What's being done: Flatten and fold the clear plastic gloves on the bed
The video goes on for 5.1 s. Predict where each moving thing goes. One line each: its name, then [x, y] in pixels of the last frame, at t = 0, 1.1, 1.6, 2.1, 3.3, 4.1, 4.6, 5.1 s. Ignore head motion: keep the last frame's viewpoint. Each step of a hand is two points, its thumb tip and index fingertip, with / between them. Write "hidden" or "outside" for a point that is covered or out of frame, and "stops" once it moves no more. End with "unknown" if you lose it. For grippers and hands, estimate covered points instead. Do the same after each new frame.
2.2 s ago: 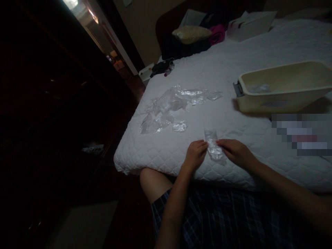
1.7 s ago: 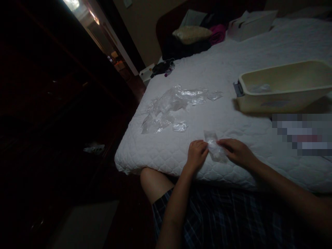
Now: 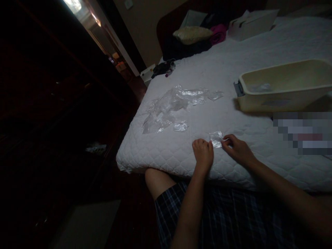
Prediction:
clear plastic glove: [216, 140] [215, 139] [214, 140] [216, 138] [217, 143] [220, 148] [223, 146] [239, 135]
left hand: [211, 142]/[210, 145] [211, 143]/[209, 145] [208, 143]/[206, 141] [213, 147]/[217, 141] [211, 147]/[214, 146] [215, 147]/[213, 146] [216, 148]/[215, 150] [214, 149]/[213, 143]
right hand: [222, 142]/[222, 140] [217, 151]/[212, 140] [215, 149]/[213, 138] [219, 149]/[214, 136] [225, 148]/[220, 138] [225, 146]/[221, 142] [228, 145]/[225, 143] [248, 130]/[244, 130]

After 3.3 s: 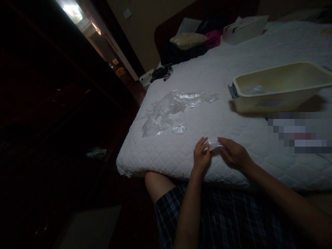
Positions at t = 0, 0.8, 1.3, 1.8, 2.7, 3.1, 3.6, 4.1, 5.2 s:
clear plastic glove: [214, 145] [217, 149] [220, 147] [235, 137] [261, 107] [271, 96] [276, 89] [276, 89] hidden
clear plastic glove: [179, 129] [179, 129] [179, 129] [179, 129] [179, 129] [179, 129] [179, 129] [179, 129] [210, 138]
left hand: [209, 149]/[211, 147] [212, 149]/[211, 147] [214, 150]/[213, 151] [211, 150]/[211, 145] [211, 150]/[211, 143] [212, 150]/[211, 143] [211, 151]/[211, 143] [185, 137]/[184, 129] [207, 136]/[207, 143]
right hand: [222, 149]/[217, 140] [222, 148]/[218, 143] [225, 146]/[222, 144] [243, 131]/[240, 131] unknown

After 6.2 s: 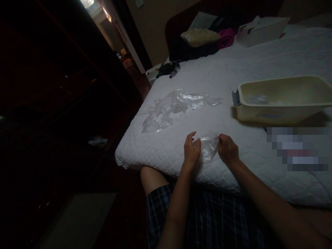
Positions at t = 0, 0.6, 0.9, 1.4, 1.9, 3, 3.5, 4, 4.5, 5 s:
clear plastic glove: [209, 147] [214, 156] [206, 152] [207, 153] [203, 150] [206, 144] [210, 140] [205, 145] stops
left hand: [198, 139]/[197, 134] [215, 144]/[210, 145] [208, 143]/[199, 142] [209, 143]/[207, 144] [202, 143]/[195, 142] [190, 140]/[198, 137] [196, 141]/[198, 142] [187, 139]/[187, 139] [185, 143]/[185, 138] [193, 145]/[191, 136]
right hand: [220, 141]/[216, 138] [220, 139]/[219, 133] [220, 139]/[221, 132] [215, 143]/[211, 140] [218, 141]/[218, 140] [222, 131]/[222, 133] [225, 119]/[227, 121] [212, 125]/[213, 123] [211, 129]/[210, 124] [211, 149]/[209, 136]

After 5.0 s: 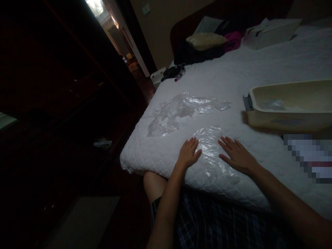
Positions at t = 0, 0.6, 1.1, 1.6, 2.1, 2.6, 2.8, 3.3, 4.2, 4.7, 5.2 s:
clear plastic glove: [212, 151] [215, 152] [217, 152] [212, 155] [218, 154] [223, 153] [223, 153] [222, 150] [216, 149] [216, 150] [221, 153]
left hand: [200, 151]/[198, 141] [201, 153]/[200, 142] [200, 155]/[201, 144] [196, 151]/[200, 148] [197, 151]/[199, 146] [195, 151]/[198, 149] [193, 151]/[198, 149] [195, 151]/[198, 149] [202, 151]/[200, 146] [202, 157]/[203, 155] [204, 161]/[207, 159]
right hand: [220, 155]/[218, 141] [226, 149]/[221, 139] [233, 140]/[233, 138] [224, 144]/[222, 144] [239, 144]/[239, 143] [202, 165]/[197, 164] [202, 164]/[199, 164] [206, 153]/[207, 152] [214, 151]/[213, 149] [216, 156]/[214, 152] [220, 176]/[208, 172]

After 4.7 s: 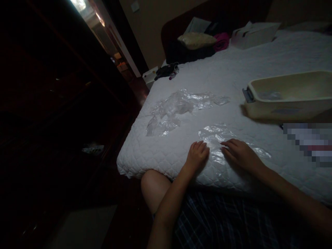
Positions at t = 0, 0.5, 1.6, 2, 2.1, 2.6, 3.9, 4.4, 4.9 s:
clear plastic glove: [222, 144] [227, 146] [222, 143] [221, 142] [221, 143] [222, 143] [225, 146] [231, 149] [231, 149]
left hand: [208, 153]/[209, 150] [210, 157]/[213, 154] [211, 158]/[214, 154] [210, 156]/[211, 152] [210, 155]/[211, 151] [212, 158]/[214, 154] [217, 161]/[217, 159] [221, 165]/[224, 160] [222, 167]/[226, 162]
right hand: [223, 150]/[220, 146] [230, 170]/[217, 167] [220, 147]/[220, 140] [222, 149]/[221, 144] [223, 151]/[221, 148] [224, 151]/[223, 148] [236, 152]/[230, 149] [248, 172]/[236, 166] [247, 173]/[235, 168]

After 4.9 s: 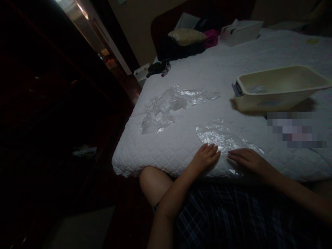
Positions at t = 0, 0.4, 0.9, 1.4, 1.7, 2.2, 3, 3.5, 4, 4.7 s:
clear plastic glove: [223, 141] [224, 142] [222, 139] [220, 138] [219, 138] [217, 135] [219, 136] [223, 140] [223, 139] [218, 135]
left hand: [215, 158]/[219, 153] [216, 158]/[221, 153] [216, 159]/[220, 155] [214, 158]/[220, 154] [215, 158]/[219, 154] [214, 159]/[220, 154] [221, 161]/[222, 154] [243, 175]/[242, 166] [235, 155]/[233, 151] [219, 142]/[215, 139]
right hand: [238, 161]/[227, 158] [239, 161]/[227, 158] [236, 160]/[228, 156] [228, 149]/[224, 145] [224, 145]/[223, 139] [221, 145]/[219, 144] [236, 140]/[231, 140] [239, 136]/[232, 137] [238, 138]/[231, 138] [231, 148]/[227, 149]

